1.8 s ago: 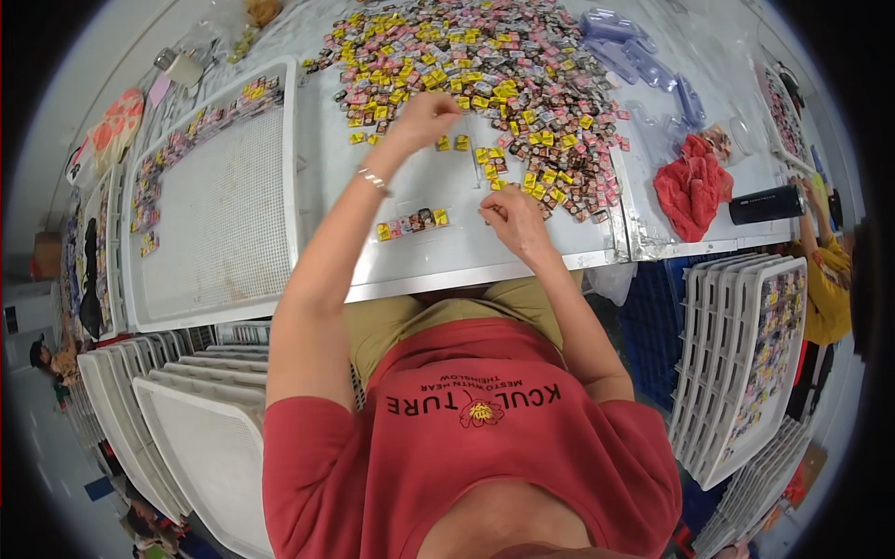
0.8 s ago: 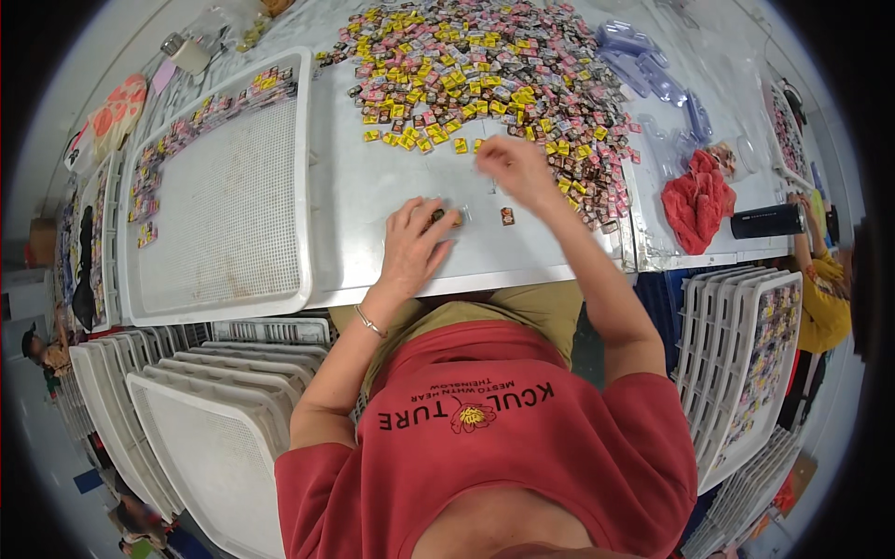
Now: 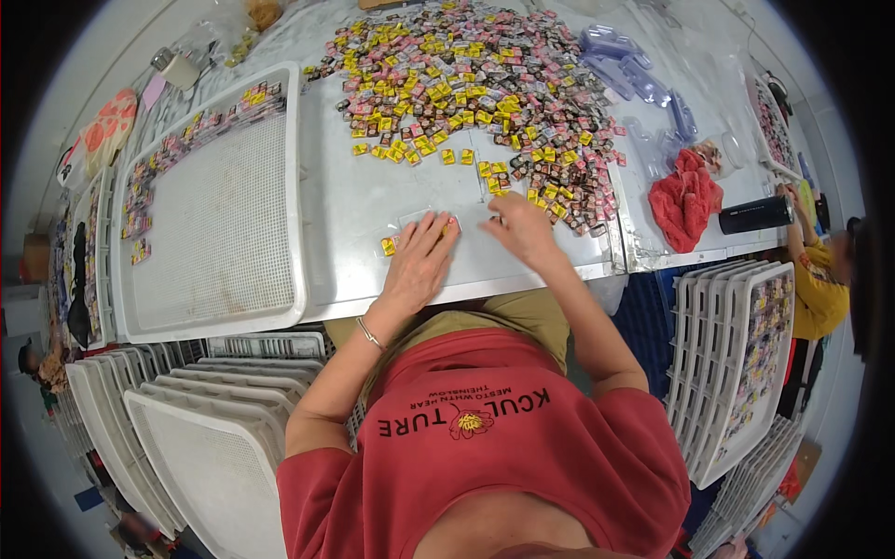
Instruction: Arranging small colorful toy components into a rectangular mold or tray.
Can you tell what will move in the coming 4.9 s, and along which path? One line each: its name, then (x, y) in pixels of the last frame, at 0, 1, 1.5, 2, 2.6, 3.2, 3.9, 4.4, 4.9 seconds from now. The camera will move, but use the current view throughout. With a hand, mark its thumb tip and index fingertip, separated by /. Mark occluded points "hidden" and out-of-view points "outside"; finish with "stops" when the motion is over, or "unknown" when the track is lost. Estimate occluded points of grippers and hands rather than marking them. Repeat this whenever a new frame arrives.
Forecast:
clear plastic blister tray: (422, 233) (410, 238) (423, 234) (423, 234) (423, 234) (425, 236) (434, 237) (420, 226) (268, 130)
brown toy tile: (495, 219) (405, 225) (409, 224) (409, 224) (409, 224) hidden hidden hidden hidden
yellow toy tile: (447, 157) (447, 157) (434, 164) (428, 202) (420, 224) (420, 224) hidden hidden hidden
left hand: (447, 259)/(456, 224) (418, 255)/(408, 234) (406, 142)/(405, 137) (408, 125)/(398, 122) (400, 171)/(403, 168) (427, 256)/(418, 222) (430, 250)/(424, 217) (379, 238)/(377, 221) (262, 123)/(279, 111)
right hand: (490, 223)/(495, 212) (413, 220)/(411, 220) (441, 165)/(434, 156) (425, 201)/(427, 195) (413, 175)/(410, 168) (436, 215)/(440, 210) (462, 217)/(464, 216) (465, 209)/(469, 214) (321, 104)/(325, 109)

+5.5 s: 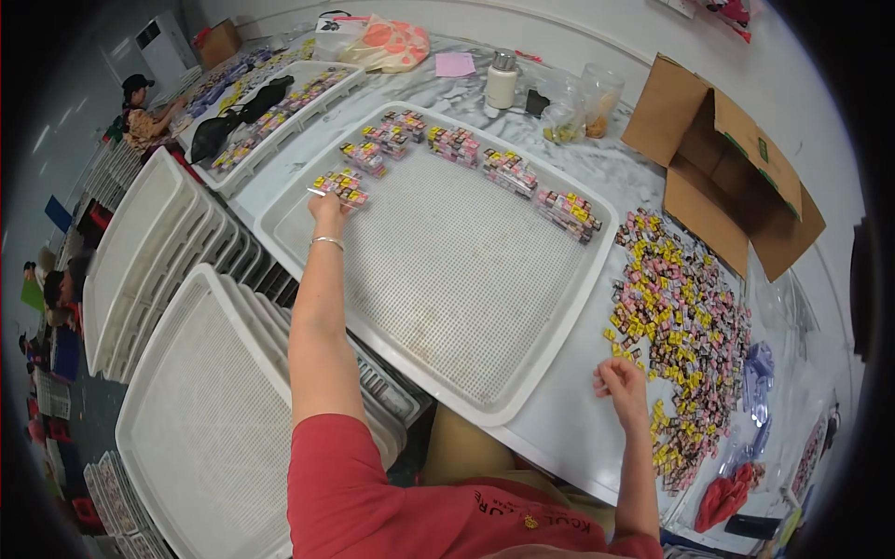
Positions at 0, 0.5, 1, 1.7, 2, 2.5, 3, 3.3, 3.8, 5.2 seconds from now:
clear plastic blister tray: (340, 187) (342, 185) (359, 177) (382, 202) stops
clear plastic blister tray: hidden hidden (725, 445) (729, 438) (573, 424) (588, 418) (588, 418) (570, 426) stops
yellow toy tile: (642, 411) (642, 411) (642, 411) (642, 411) (642, 411) (640, 410) (588, 415) (588, 422) (591, 427) hidden
pink toy tile: hidden hidden hidden hidden hidden hidden (701, 409) (628, 438) (633, 453) (633, 453)
left hand: (333, 189)/(335, 185) (348, 183)/(351, 179) (362, 157)/(360, 149) (638, 343)/(639, 336) (641, 392)/(640, 382) (631, 402)/(635, 396) (580, 405)/(580, 402) (580, 408)/(584, 404) (580, 414)/(587, 410) (578, 440)/(597, 424)
right hand: (605, 366)/(602, 370) (615, 401)/(611, 404) (718, 454)/(719, 452) (731, 441)/(732, 436) (599, 449)/(603, 447) (686, 381)/(687, 378) (667, 388)/(671, 385) (586, 417)/(589, 418) (638, 435)/(644, 430) (615, 451)/(628, 439)

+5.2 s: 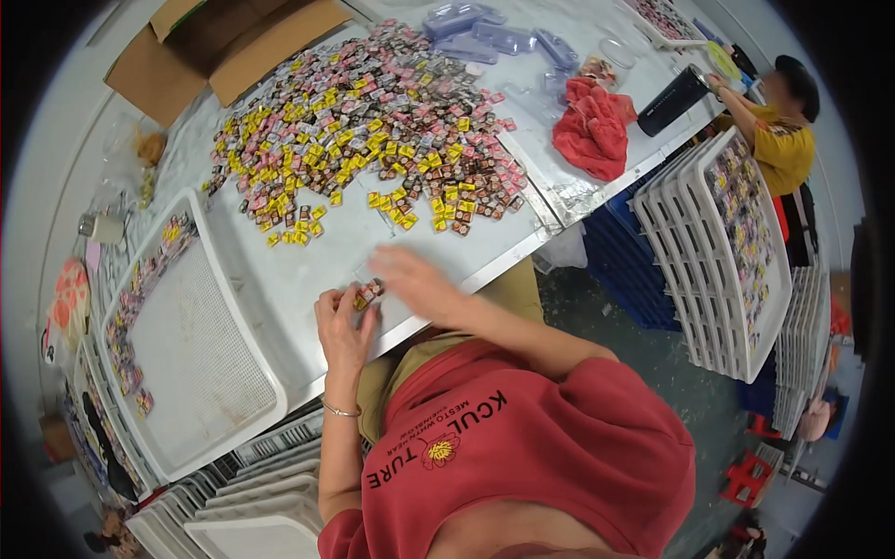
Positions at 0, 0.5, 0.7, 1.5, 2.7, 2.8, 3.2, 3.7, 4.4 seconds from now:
clear plastic blister tray: (380, 285) (365, 267) (369, 263) (371, 271) (366, 266) (367, 263) (364, 275) (357, 282) (357, 282)
brown toy tile: hidden hidden hidden hidden (427, 231) (390, 245) (366, 276) stops
left hand: (368, 309)/(357, 285) (352, 296)/(341, 277) (347, 257)/(341, 245) (366, 186)/(366, 178) (371, 290)/(353, 266) (377, 288)/(360, 263) (366, 302)/(355, 281) (276, 278)/(275, 265) (328, 195)/(316, 186)
right hand: (395, 276)/(383, 259) (498, 175)/(503, 159) (457, 203)/(473, 157) (354, 143)/(354, 137) (429, 227)/(430, 218) (389, 238)/(389, 231) (372, 261)/(373, 257) (419, 223)/(412, 213) (420, 263)/(409, 256)

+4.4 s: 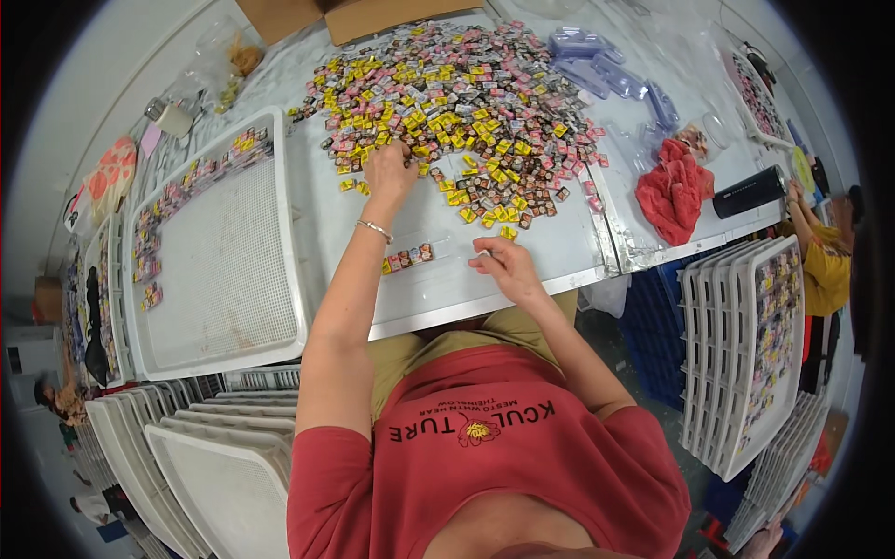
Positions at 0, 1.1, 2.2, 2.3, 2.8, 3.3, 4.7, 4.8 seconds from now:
black toy tile: (407, 157) (434, 248) (439, 248) (440, 248) (439, 248) (439, 247) (430, 253) (430, 253)
left hand: (412, 163)/(404, 150) (432, 272)/(434, 257) (438, 269)/(438, 247) (437, 269)/(436, 247) (436, 270)/(434, 248) (438, 269)/(437, 245) (424, 268)/(424, 250) (424, 268)/(424, 250)
right hand: (481, 257)/(473, 247) (445, 243)/(443, 239) (451, 251)/(456, 237) (453, 252)/(455, 238) (454, 246)/(451, 233) (456, 246)/(455, 235) (452, 255)/(449, 234) (451, 249)/(446, 229)

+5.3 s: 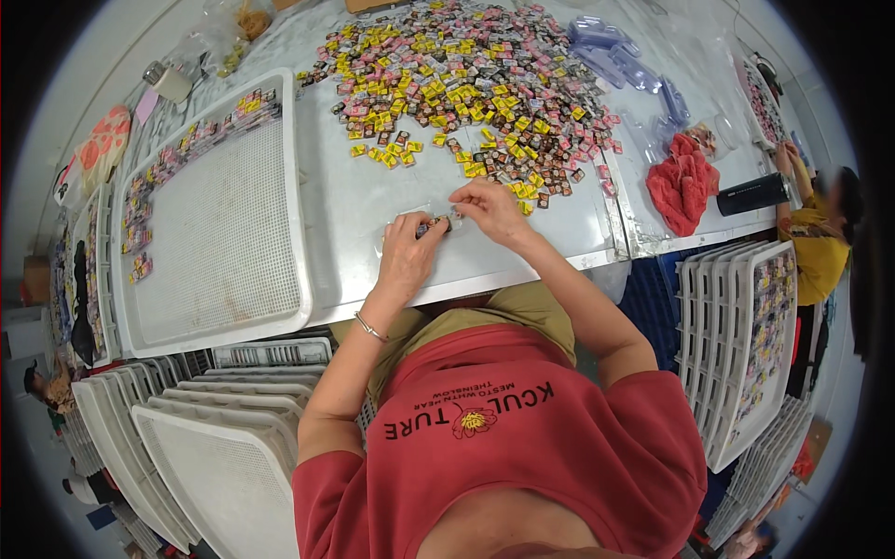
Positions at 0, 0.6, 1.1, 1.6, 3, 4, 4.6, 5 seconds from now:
clear plastic blister tray: (424, 224) (425, 227) (409, 236) (422, 230) stops
yellow toy tile: hidden hidden hidden (441, 135) (407, 219) stops
pink toy tile: hidden hidden (602, 157) (575, 164) (418, 216) stops
left hand: (431, 241)/(444, 223) (435, 244)/(443, 223) (459, 269)/(452, 220) (434, 143)/(432, 136) (372, 226)/(375, 218) (378, 241)/(379, 233) (369, 235)/(371, 227) (351, 240)/(353, 233)
right hand: (459, 209)/(457, 204) (470, 233)/(457, 218) (605, 172)/(607, 154) (579, 177)/(583, 158) (504, 162)/(501, 157) (510, 146)/(506, 139) (472, 156)/(468, 148) (504, 136)/(501, 123)

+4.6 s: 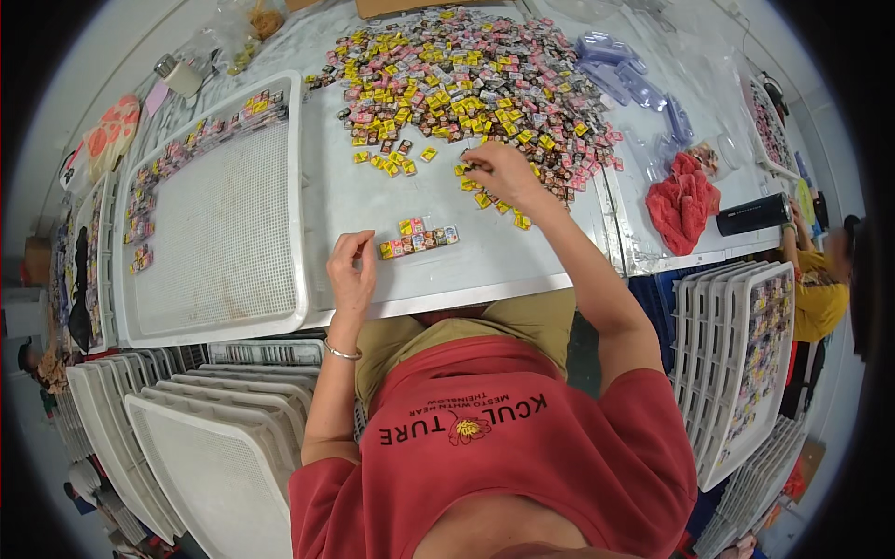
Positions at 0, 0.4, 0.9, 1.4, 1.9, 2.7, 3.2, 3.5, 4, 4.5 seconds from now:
clear plastic blister tray: (420, 239) (420, 239) (420, 239) (420, 239) (420, 239) (429, 237) (427, 239) (405, 145) (214, 176) (151, 264)
black toy tile: hidden hidden (491, 161) (394, 175) (427, 188) (432, 224) hidden hidden hidden hidden
left hand: (368, 241)/(371, 232) (350, 244)/(354, 238) (354, 243)/(357, 236) (381, 172)/(392, 167) (413, 199)/(408, 185) (438, 263)/(426, 221) (383, 244)/(381, 212) (342, 147)/(329, 139) (198, 178)/(201, 174) (140, 268)/(143, 274)
right hand: (475, 168)/(472, 159) (508, 149)/(506, 136) (494, 173)/(493, 162) (403, 186)/(399, 175) (432, 199)/(423, 188) (465, 199)/(460, 193) (460, 222)/(457, 214) (445, 126)/(439, 121) (227, 155)/(228, 153) (270, 239)/(267, 237)

